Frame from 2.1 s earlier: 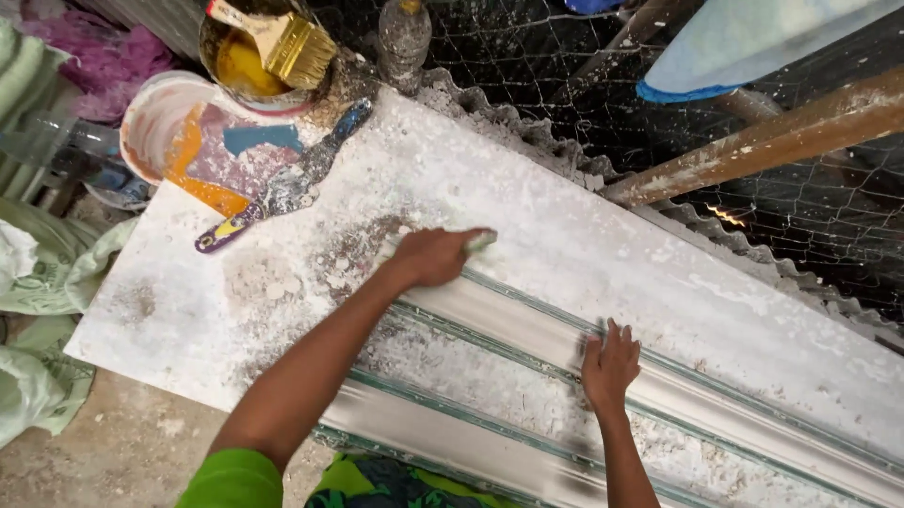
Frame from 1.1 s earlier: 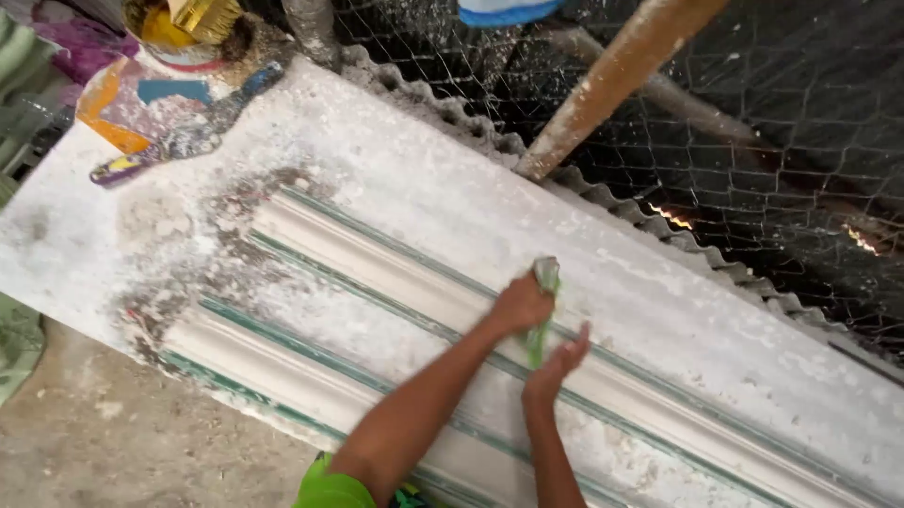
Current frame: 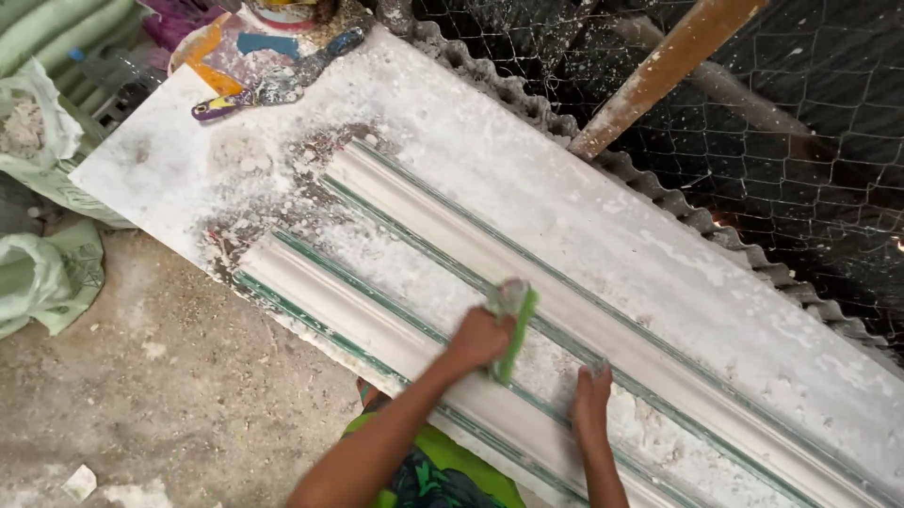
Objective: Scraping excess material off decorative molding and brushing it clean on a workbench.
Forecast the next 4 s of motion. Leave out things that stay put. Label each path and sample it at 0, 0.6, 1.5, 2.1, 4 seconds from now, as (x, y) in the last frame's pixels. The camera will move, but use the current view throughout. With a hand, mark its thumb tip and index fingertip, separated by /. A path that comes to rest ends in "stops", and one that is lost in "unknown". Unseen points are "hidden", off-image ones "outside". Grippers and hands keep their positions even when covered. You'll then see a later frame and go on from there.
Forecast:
green hand scrub brush: (514, 325) (446, 260) (289, 162) (299, 227) (376, 348)
left hand: (500, 306)/(498, 321) (429, 269)/(428, 267) (279, 155)/(282, 157) (286, 200)/(290, 205) (376, 382)/(361, 371)
right hand: (591, 370)/(609, 361) (563, 372)/(581, 362) (524, 375)/(542, 366) (486, 349)/(504, 332) outside/(643, 489)

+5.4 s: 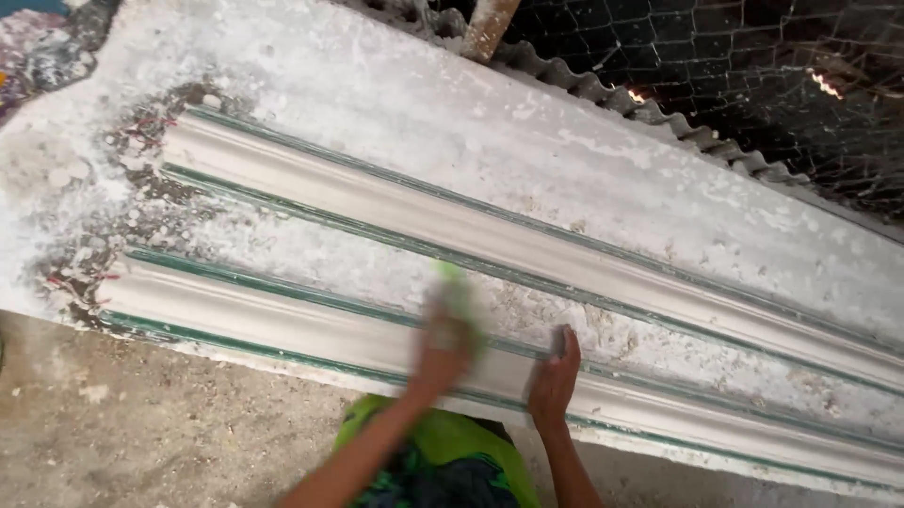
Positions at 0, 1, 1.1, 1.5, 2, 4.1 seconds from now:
green hand scrub brush: (455, 310) (506, 257) (634, 294) (390, 127) (531, 146) (741, 370)
left hand: (455, 324)/(440, 286) (521, 262)/(507, 263) (651, 294)/(620, 266) (425, 141)/(401, 127) (519, 168)/(511, 144) (733, 384)/(734, 375)
right hand: (558, 360)/(570, 332) (727, 320)/(721, 296) (730, 299)/(727, 277) (733, 286)/(729, 270) (740, 290)/(739, 269) (806, 380)/(797, 358)

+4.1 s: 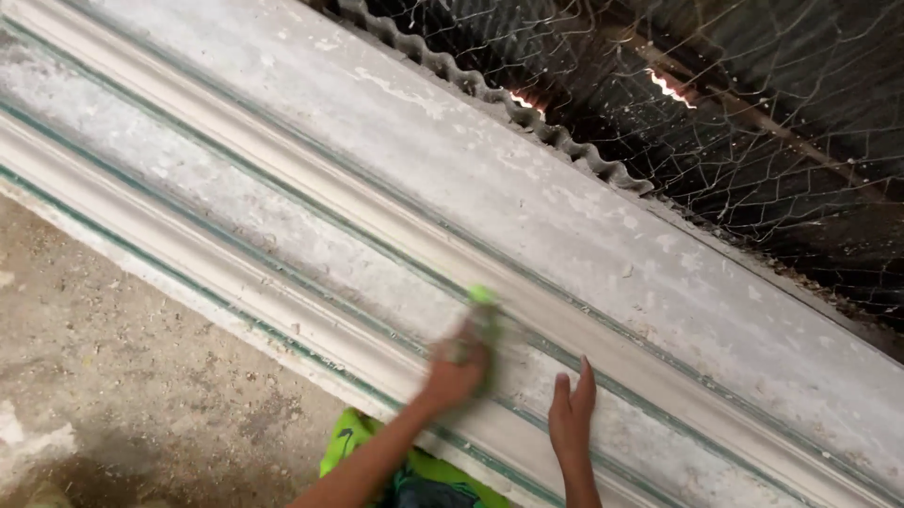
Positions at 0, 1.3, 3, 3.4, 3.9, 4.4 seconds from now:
green hand scrub brush: (479, 336) (418, 377) outside (334, 269) (447, 295) (576, 355)
left hand: (464, 347)/(472, 340) (405, 338)/(407, 340) outside (350, 282)/(342, 278) (437, 323)/(422, 307) (562, 357)/(561, 347)
right hand: (567, 376)/(585, 362) (478, 407)/(502, 388) outside outside (656, 484)/(669, 456) (651, 475)/(672, 451)

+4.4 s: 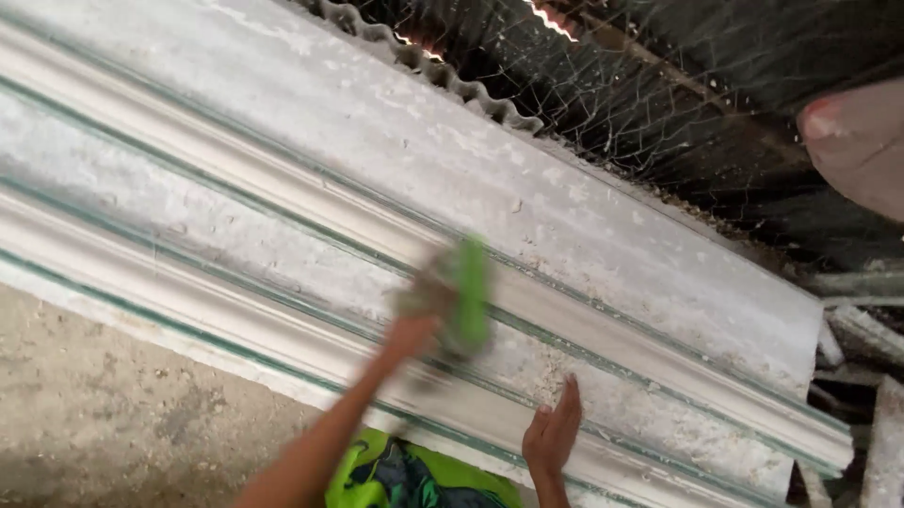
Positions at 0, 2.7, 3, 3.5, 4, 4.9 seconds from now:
green hand scrub brush: (463, 296) (537, 294) (603, 312) (630, 418) (474, 379) (561, 375)
left hand: (447, 300)/(451, 292) (540, 291)/(534, 298) (591, 323)/(594, 321) (620, 404)/(622, 392) (457, 349)/(449, 338) (539, 419)/(541, 416)
right hand: (546, 403)/(565, 379) (741, 390)/(733, 371) (728, 400)/(710, 392) (679, 430)/(681, 410) (666, 455)/(674, 432) (693, 489)/(694, 465)

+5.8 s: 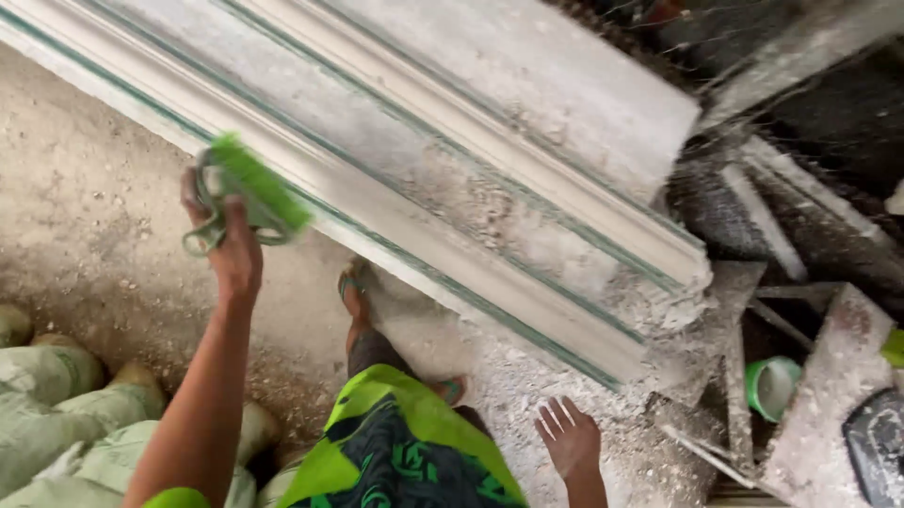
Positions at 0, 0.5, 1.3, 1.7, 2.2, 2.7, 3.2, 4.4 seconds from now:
green hand scrub brush: (251, 192) (440, 280) (632, 453) (422, 347) (520, 282) (379, 192) (304, 79) (537, 244)
left hand: (276, 254)/(279, 232) (431, 317)/(410, 287) (636, 450)/(641, 415) (395, 350)/(404, 341) (479, 270)/(467, 254) (372, 196)/(372, 202) (325, 98)/(289, 67) (518, 263)/(519, 237)
right hand: (582, 410)/(562, 395) (644, 409)/(622, 388) (671, 399)/(650, 392) (641, 407)/(627, 408) (646, 324)/(655, 317) (636, 318)/(650, 310) (637, 301)/(651, 297) (674, 326)/(661, 320)

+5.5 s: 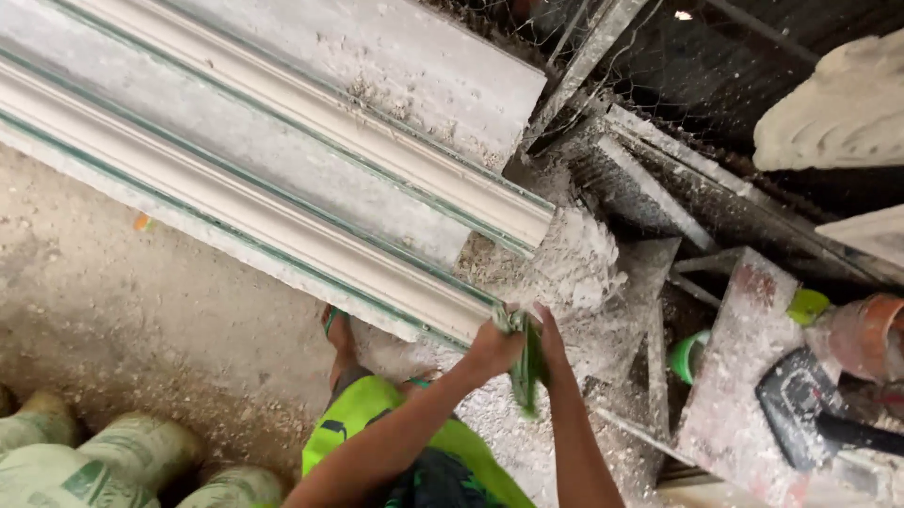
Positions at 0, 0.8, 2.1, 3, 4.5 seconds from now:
green hand scrub brush: (524, 356) (482, 417) (319, 267) (291, 39) (466, 109)
left hand: (523, 330)/(519, 331) (461, 420)/(463, 414) (292, 270)/(278, 232) (304, 66)/(329, 70) (474, 141)/(470, 129)
right hand: (552, 310)/(546, 306) (517, 352)/(503, 350) (587, 345)/(586, 350) (585, 239)/(587, 234) (555, 212)/(546, 211)

